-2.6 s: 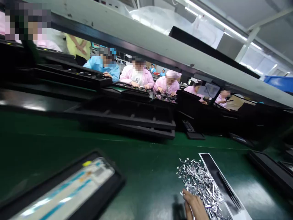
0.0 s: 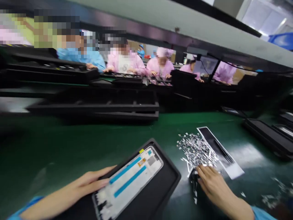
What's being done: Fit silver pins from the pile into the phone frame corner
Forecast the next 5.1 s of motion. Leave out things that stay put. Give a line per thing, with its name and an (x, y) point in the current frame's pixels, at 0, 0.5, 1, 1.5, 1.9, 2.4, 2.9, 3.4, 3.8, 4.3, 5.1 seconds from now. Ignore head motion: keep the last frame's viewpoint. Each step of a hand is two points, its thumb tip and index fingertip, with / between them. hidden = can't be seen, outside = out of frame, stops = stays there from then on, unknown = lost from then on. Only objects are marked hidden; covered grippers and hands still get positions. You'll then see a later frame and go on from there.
black foam tray: hidden (142, 185) (132, 205) stops
silver phone frame with blue tape: hidden (144, 181) (149, 203) stops
thin silver pin strip: hidden hidden (192, 166) (190, 164) (188, 163) (186, 174) (186, 174) (160, 162) (153, 162) (156, 173) (163, 170)
small white backing tab: hidden hidden hidden hidden hidden hidden (197, 174) (252, 188) stops
right hand: (202, 176)/(194, 170) (197, 165)/(198, 171) (194, 162)/(194, 165) (190, 169)/(187, 171) (188, 168)/(185, 172) (188, 171)/(187, 177) (201, 171)/(201, 179) (252, 187)/(252, 190) (182, 218)/(173, 211) outside (175, 198)/(168, 190)

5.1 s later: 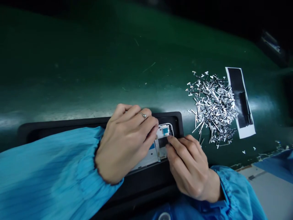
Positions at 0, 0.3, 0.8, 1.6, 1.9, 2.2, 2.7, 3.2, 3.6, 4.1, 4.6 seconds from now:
left hand: (161, 125)/(156, 128) (157, 123)/(157, 129) (159, 124)/(157, 130) (158, 123)/(156, 131) (158, 123)/(158, 131) (155, 125)/(156, 130) (151, 125)/(154, 131) (150, 124)/(154, 130) (151, 126)/(154, 130) stops
right hand: (174, 161)/(164, 149) (169, 158)/(160, 145) (168, 159)/(160, 146) (166, 158)/(159, 146) (165, 157)/(159, 146) (164, 157)/(159, 145) (166, 156)/(159, 147) (165, 157)/(159, 147) (166, 157)/(158, 146) (164, 158)/(157, 145) (164, 156)/(157, 144)

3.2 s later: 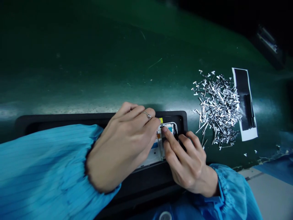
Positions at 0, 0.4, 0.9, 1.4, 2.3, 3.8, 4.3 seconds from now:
thin silver pin strip: (162, 125) (162, 125) (162, 125) (163, 125) (163, 125) (153, 125) (153, 126)
right hand: (169, 157)/(163, 146) (170, 156)/(162, 145) (168, 157)/(160, 144) (168, 155)/(161, 143) (167, 153)/(159, 141) (167, 152)/(158, 143) (163, 158)/(154, 144)

